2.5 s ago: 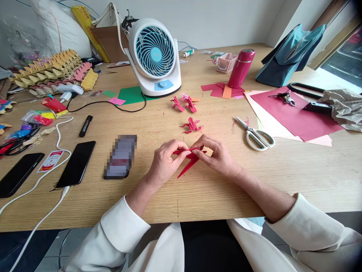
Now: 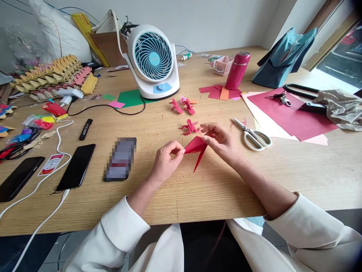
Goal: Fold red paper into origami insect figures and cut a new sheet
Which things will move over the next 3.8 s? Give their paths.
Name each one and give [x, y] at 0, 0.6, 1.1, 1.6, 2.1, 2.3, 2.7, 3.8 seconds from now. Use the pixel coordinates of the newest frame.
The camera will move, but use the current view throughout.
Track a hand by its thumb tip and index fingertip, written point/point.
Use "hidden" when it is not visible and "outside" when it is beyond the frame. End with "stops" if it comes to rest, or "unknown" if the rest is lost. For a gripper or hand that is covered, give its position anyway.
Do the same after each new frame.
red folded origami paper: [197, 147] [189, 140] [185, 151] [187, 153] stops
left hand: [183, 150]/[181, 156] [194, 156]/[190, 159] [183, 146]/[181, 148] [187, 147]/[183, 154] [185, 146]/[174, 160] [183, 145]/[173, 160] [185, 146]/[185, 148] [187, 148]/[186, 153]
right hand: [203, 136]/[201, 130] [192, 147]/[196, 155] [187, 157]/[196, 162] [185, 159]/[195, 166] [186, 158]/[196, 164] [186, 157]/[196, 164] [185, 159]/[196, 165] [184, 161]/[188, 168]

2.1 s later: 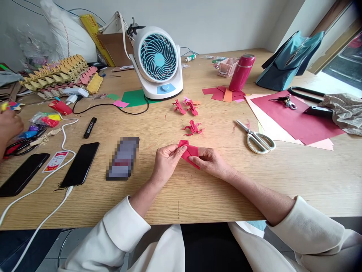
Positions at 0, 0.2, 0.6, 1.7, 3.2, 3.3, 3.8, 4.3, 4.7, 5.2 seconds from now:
red folded origami paper: [190, 153] [190, 152] [190, 153] [191, 154] [183, 145] [183, 145] [184, 146] [181, 148] [182, 148] [189, 155]
left hand: [188, 146]/[177, 160] [186, 145]/[176, 160] [189, 146]/[188, 149] [190, 149]/[189, 153] [189, 149]/[184, 155] [190, 149]/[184, 154] [190, 149]/[183, 154] [181, 141]/[180, 143] [181, 141]/[181, 143] [190, 148]/[188, 155]
right hand: [189, 158]/[198, 165] [189, 158]/[198, 165] [188, 160]/[199, 166] [187, 161]/[190, 169] [189, 158]/[196, 167] [188, 158]/[196, 167] [186, 164]/[199, 168] [187, 163]/[193, 166] [189, 165]/[195, 166] [185, 164]/[194, 170]

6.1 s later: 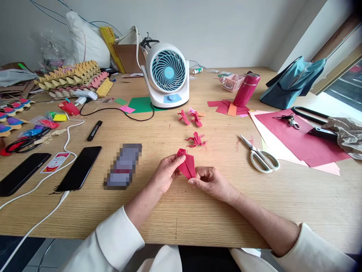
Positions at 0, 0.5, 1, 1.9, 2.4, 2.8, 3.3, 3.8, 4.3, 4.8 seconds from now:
red folded origami paper: [188, 164] [186, 162] [189, 160] [190, 165] [194, 170] [196, 171] [193, 176] [193, 176] [194, 175] [195, 172]
left hand: [187, 157]/[186, 159] [183, 153]/[179, 160] [185, 156]/[184, 161] [186, 157]/[188, 164] [187, 159]/[190, 165] [192, 174]/[200, 162] [193, 175]/[197, 173] [194, 174]/[197, 173] [192, 171]/[193, 174] [190, 180]/[198, 172]
right hand: [189, 182]/[198, 188] [188, 181]/[198, 186] [196, 169]/[198, 174] [199, 171]/[195, 162] [202, 166]/[198, 166] [204, 164]/[202, 166] [200, 175]/[198, 176] [200, 174]/[197, 174] [202, 171]/[203, 170] [200, 169]/[200, 170]

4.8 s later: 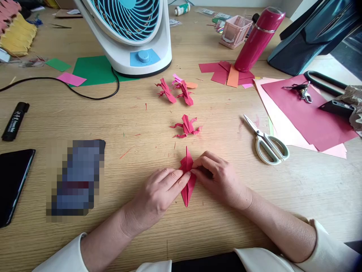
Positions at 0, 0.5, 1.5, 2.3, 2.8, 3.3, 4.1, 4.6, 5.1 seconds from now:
left hand: [181, 187]/[191, 176] [181, 186]/[191, 173] [174, 188]/[192, 173] [175, 185]/[192, 170] [180, 187]/[193, 169] [184, 184]/[195, 166] [186, 174]/[192, 159] [187, 174]/[191, 159] [175, 184]/[192, 164]
right hand: [194, 170]/[194, 172] [208, 185]/[195, 178] [207, 185]/[194, 178] [204, 184]/[196, 178] [203, 185]/[192, 176] [202, 183]/[192, 175] [202, 183]/[193, 175] [202, 183]/[192, 174] [208, 181]/[193, 174]

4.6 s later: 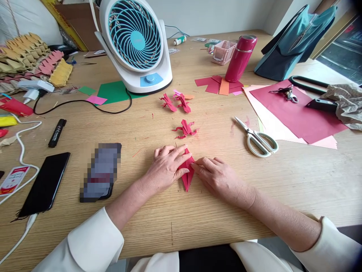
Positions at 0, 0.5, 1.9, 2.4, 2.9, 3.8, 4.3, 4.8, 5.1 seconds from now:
left hand: [188, 169]/[191, 156] [177, 177]/[191, 159] [176, 175]/[188, 165] [177, 178]/[185, 166] [175, 171]/[189, 159] [193, 178]/[187, 155] [195, 172]/[184, 148] [184, 181]/[185, 157] [186, 184]/[184, 158]

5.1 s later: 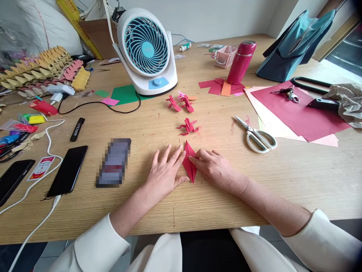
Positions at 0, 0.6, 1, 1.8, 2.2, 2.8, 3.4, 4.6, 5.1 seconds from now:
left hand: [187, 176]/[186, 153] [188, 183]/[190, 156] [187, 185]/[191, 161] [187, 185]/[194, 167] [186, 186]/[194, 168] [187, 186]/[193, 168] [194, 192]/[193, 168] [193, 189]/[193, 168] [191, 186]/[193, 166]
right hand: [197, 167]/[191, 161] [203, 165]/[190, 161] [206, 163]/[192, 165] [209, 167]/[195, 173] [208, 167]/[194, 173] [208, 170]/[195, 178] [206, 170]/[194, 170] [212, 174]/[205, 185] [212, 171]/[200, 178]

